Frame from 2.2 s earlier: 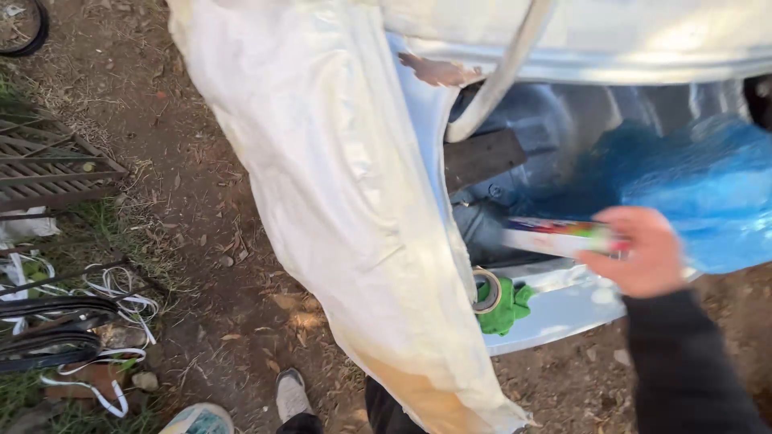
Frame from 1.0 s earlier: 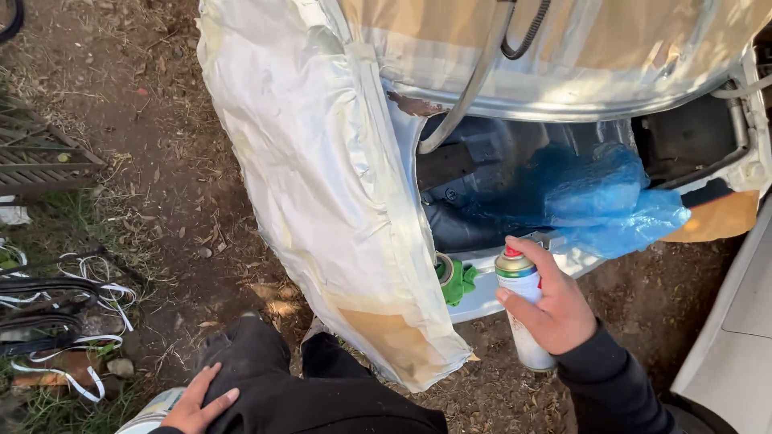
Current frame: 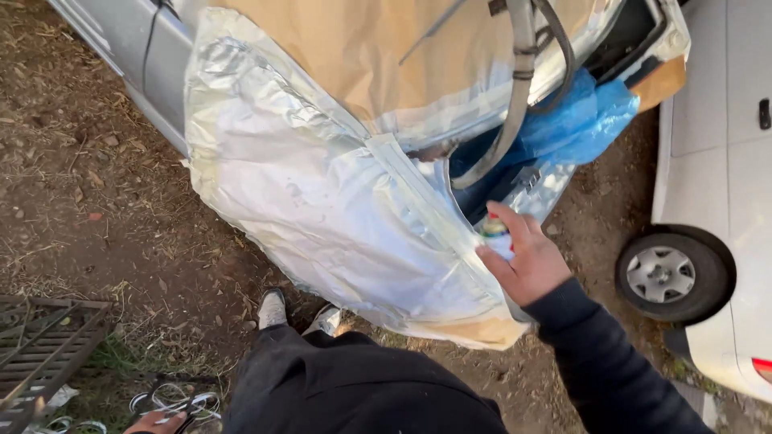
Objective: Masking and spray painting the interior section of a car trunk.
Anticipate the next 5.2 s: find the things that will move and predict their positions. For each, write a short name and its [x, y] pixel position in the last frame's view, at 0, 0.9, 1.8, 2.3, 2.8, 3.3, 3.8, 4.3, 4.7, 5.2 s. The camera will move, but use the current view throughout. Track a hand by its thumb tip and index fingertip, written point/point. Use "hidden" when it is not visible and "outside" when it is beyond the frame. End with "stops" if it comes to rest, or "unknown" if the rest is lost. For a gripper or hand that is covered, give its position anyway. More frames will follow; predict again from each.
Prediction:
spray paint can: [507, 256] [490, 187] [429, 163] [441, 160] [432, 150] [433, 147] [437, 167] [440, 169] [458, 193] [489, 221]
left hand: [184, 431]/[191, 404] [170, 305]/[146, 298] [165, 293]/[147, 291] [170, 286]/[151, 284] [170, 291]/[151, 290] [163, 293]/[144, 294] [165, 286]/[145, 288] [170, 286]/[151, 285] [162, 288]/[143, 282] [171, 327]/[147, 322]
right hand: [477, 250]/[491, 204] [468, 178]/[499, 144] [416, 160]/[444, 128] [425, 156]/[454, 127] [417, 139]/[442, 110] [425, 136]/[459, 108] [431, 149]/[464, 131] [434, 153]/[469, 125] [439, 178]/[464, 146] [466, 214]/[492, 176]

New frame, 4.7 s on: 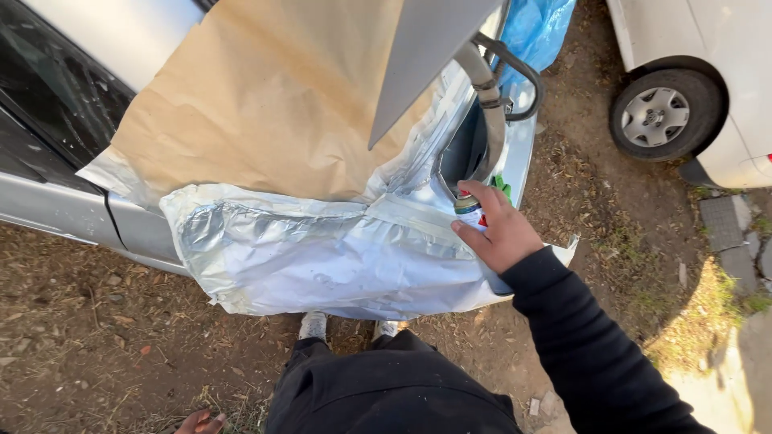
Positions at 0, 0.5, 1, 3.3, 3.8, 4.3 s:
spray paint can: [482, 235] [530, 256] [527, 295] [421, 277] [450, 313] [668, 323]
left hand: [228, 409]/[207, 409] outside outside unknown
right hand: [457, 227]/[466, 183] [503, 258]/[513, 211] [507, 307]/[503, 262] [407, 241]/[428, 211] [444, 285]/[471, 243] [683, 301]/[670, 266]

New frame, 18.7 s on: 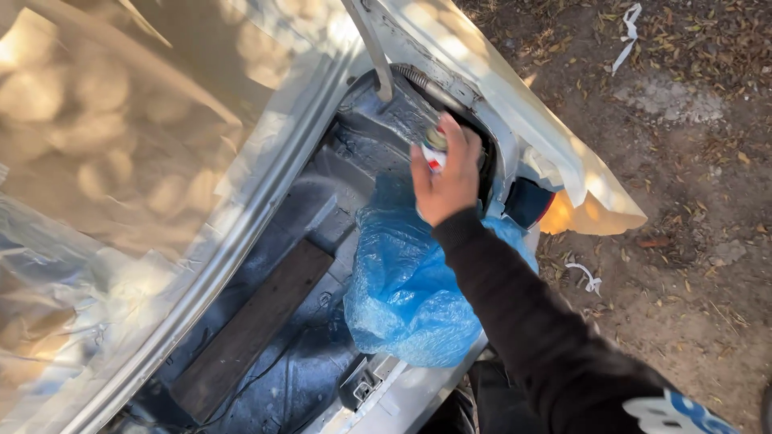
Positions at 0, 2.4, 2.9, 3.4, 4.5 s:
spray paint can: [437, 162] [582, 271] [612, 258] [564, 249] [640, 273]
blue plastic bag: [416, 283] [416, 283] [416, 283] [416, 283] [346, 289]
right hand: [416, 150]/[443, 115] [556, 266]/[556, 214] [588, 266]/[578, 218] [546, 235]/[560, 191] [624, 265]/[637, 206]

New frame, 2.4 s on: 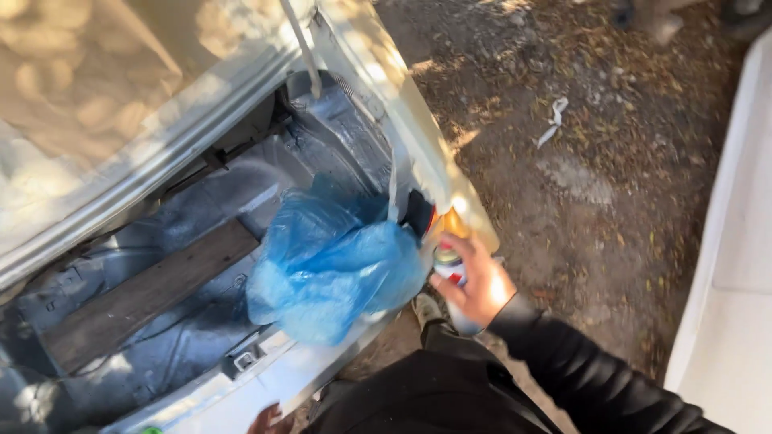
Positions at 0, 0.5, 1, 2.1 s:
spray paint can: [456, 285] [482, 280] [449, 265] [498, 294]
blue plastic bag: [332, 265] [332, 265] [332, 265] [246, 269]
right hand: [437, 276]/[447, 232] [464, 283]/[465, 241] [437, 250]/[456, 215] [489, 285]/[508, 239]

